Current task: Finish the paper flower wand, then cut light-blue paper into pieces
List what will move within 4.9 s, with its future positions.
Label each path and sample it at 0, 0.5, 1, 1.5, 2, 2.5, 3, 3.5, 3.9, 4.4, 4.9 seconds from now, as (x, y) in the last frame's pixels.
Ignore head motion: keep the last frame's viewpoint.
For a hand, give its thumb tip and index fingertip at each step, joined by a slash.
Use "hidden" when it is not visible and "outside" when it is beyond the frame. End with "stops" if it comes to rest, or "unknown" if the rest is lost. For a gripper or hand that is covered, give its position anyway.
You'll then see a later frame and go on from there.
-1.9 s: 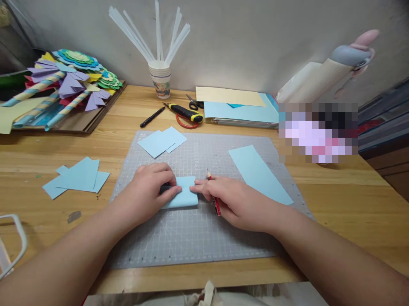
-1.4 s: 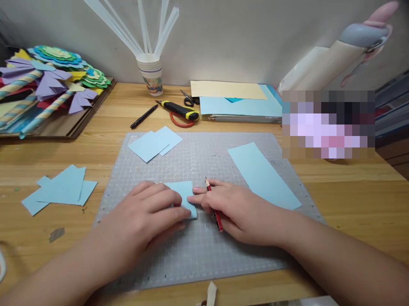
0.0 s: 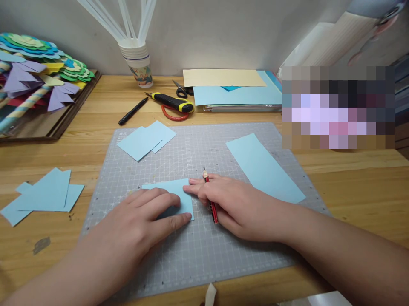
red pencil: (211, 198) (211, 196) (211, 195) (211, 195) (211, 195) (217, 193) (215, 190) (215, 190) (215, 201) (207, 200) (204, 200)
light-blue paper sheet: (168, 200) (168, 200) (169, 200) (169, 200) (169, 200) (168, 200) (169, 200) (168, 200) (169, 200) (167, 200) (166, 208)
left hand: (161, 222)/(194, 220) (170, 225)/(191, 221) (167, 224)/(192, 220) (167, 223)/(192, 220) (169, 225)/(191, 220) (169, 224)/(192, 220) (170, 223)/(192, 220) (169, 225)/(191, 220) (168, 224)/(191, 219) (180, 234)/(195, 224) (188, 243)/(193, 232)
right hand: (214, 207)/(187, 197) (215, 206)/(188, 197) (215, 206)/(188, 196) (215, 206)/(187, 195) (215, 205)/(187, 193) (220, 205)/(195, 198) (220, 203)/(191, 188) (220, 204)/(191, 188) (218, 212)/(190, 207) (215, 211)/(197, 217) (214, 213)/(197, 217)

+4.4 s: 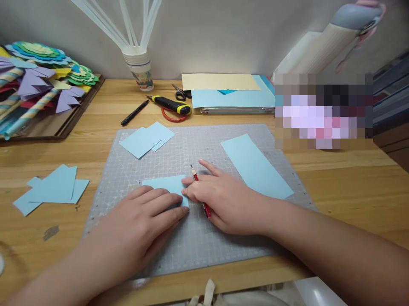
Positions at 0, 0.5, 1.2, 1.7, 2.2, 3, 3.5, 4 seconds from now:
red pencil: (201, 193) (199, 193) (200, 194) (198, 209) (172, 234) (211, 225) (209, 226) (200, 222)
light-blue paper sheet: (165, 193) (163, 199) (163, 202) (160, 202) (157, 202) (161, 201) (162, 200) (158, 202)
left hand: (176, 222)/(190, 215) (183, 230)/(188, 222) (131, 244)/(134, 247) (143, 238)/(157, 233) (137, 243)/(153, 233) (144, 245)/(167, 226) (123, 235)/(155, 228) (111, 240)/(144, 231)
right hand: (208, 203)/(191, 208) (207, 204)/(191, 208) (208, 206)/(193, 212) (203, 223)/(194, 232) (172, 236)/(169, 245) (218, 229)/(207, 244) (219, 235)/(205, 246) (208, 235)/(193, 244)

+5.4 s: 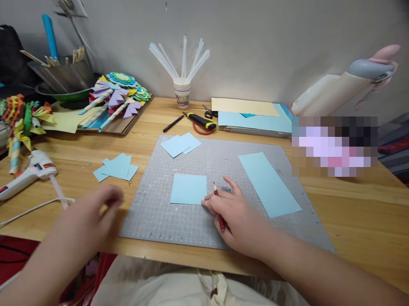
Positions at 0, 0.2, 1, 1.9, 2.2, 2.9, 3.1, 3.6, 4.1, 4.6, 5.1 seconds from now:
red pencil: (219, 207) (221, 204) (249, 160) (237, 177) (239, 178) (238, 179) (243, 173) (236, 186) (253, 169) (232, 193) (253, 180)
light-blue paper sheet: (189, 189) (189, 189) (214, 207) (207, 183) (208, 181) (207, 190) (207, 188) (206, 188) (203, 180) (207, 197) (219, 188)
left hand: (122, 201)/(121, 204) (106, 188)/(109, 187) (211, 187)/(214, 184) (208, 173)/(208, 173) (204, 168)/(207, 167) (211, 177)/(203, 179) (207, 180)/(202, 184) (206, 187)/(211, 188) (202, 171)/(196, 176) (208, 189)/(211, 192) (199, 177)/(198, 183)
right hand: (222, 217)/(207, 214) (222, 215)/(205, 211) (243, 151)/(238, 164) (218, 174)/(220, 181) (219, 172)/(219, 181) (228, 179)/(216, 178) (228, 177)/(221, 170) (219, 191)/(214, 188) (238, 167)/(234, 170) (214, 196)/(216, 199) (234, 182)/(230, 185)

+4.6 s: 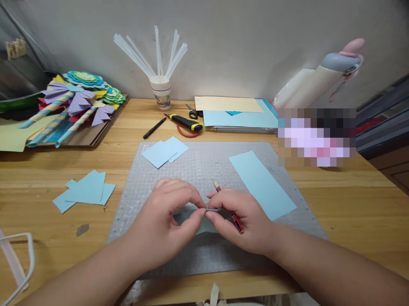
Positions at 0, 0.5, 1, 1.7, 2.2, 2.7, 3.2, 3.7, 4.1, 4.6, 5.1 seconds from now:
red pencil: (229, 209) (253, 195) (242, 180) (234, 177) (226, 181) (227, 177) (226, 181) (231, 165) (228, 177) (229, 183) (232, 174)
light-blue paper sheet: (201, 218) (214, 207) (217, 205) (203, 196) (203, 199) (204, 199) (205, 199) (203, 183) (202, 184) (209, 187) (212, 182)
left hand: (202, 209)/(205, 213) (189, 197)/(188, 204) (207, 215)/(209, 183) (200, 200)/(200, 179) (184, 191)/(189, 167) (189, 191)/(198, 179) (187, 191)/(198, 178) (189, 190)/(194, 181) (180, 189)/(194, 178) (180, 190)/(195, 178) (188, 179)/(192, 168)
right hand: (210, 215)/(212, 219) (231, 198)/(227, 204) (226, 175)/(231, 186) (223, 178)/(227, 179) (217, 186)/(220, 184) (222, 181)/(224, 179) (223, 184)/(224, 183) (220, 167)/(227, 166) (221, 181)/(226, 180) (222, 187)/(227, 185) (232, 184)/(229, 182)

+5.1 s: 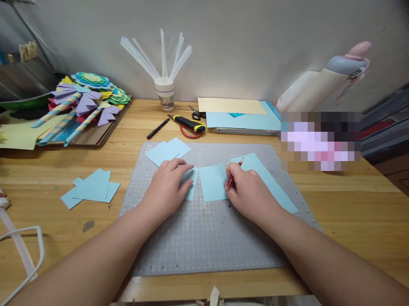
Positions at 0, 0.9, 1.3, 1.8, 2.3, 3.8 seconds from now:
red pencil: (233, 176) (226, 186) (233, 185) (244, 178) (229, 195) (213, 215)
light-blue paper sheet: (214, 183) (203, 194) (202, 197) (202, 174) (205, 186) (196, 190)
small light-blue paper strip: (189, 183) (133, 187) (98, 189) stops
right hand: (234, 186)/(231, 183) (216, 193)/(221, 191) (217, 188)/(229, 186) (221, 182)/(239, 179) (219, 201)/(221, 210) (213, 219)/(197, 216)

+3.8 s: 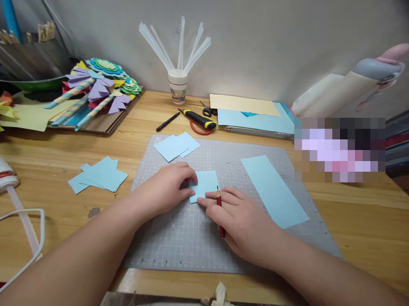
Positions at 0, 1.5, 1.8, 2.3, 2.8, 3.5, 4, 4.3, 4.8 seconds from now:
red pencil: (220, 213) (217, 215) (218, 215) (218, 214) (212, 219) (237, 216) (230, 187) (241, 185) (247, 201)
light-blue paper sheet: (204, 186) (204, 186) (203, 187) (204, 187) (204, 186) (205, 187) (203, 186) (216, 193) (217, 207)
left hand: (192, 192)/(196, 186) (190, 188)/(193, 184) (190, 189)/(193, 185) (190, 189)/(193, 184) (192, 195)/(194, 185) (193, 194)/(194, 184) (204, 195)/(200, 186) (210, 196)/(216, 191) (217, 203)/(217, 206)
right hand: (221, 218)/(204, 213) (222, 223)/(204, 224) (223, 222)/(205, 225) (223, 221)/(205, 224) (212, 223)/(202, 224) (238, 227)/(224, 211) (220, 200)/(224, 198) (227, 188)/(241, 186) (231, 203)/(225, 207)

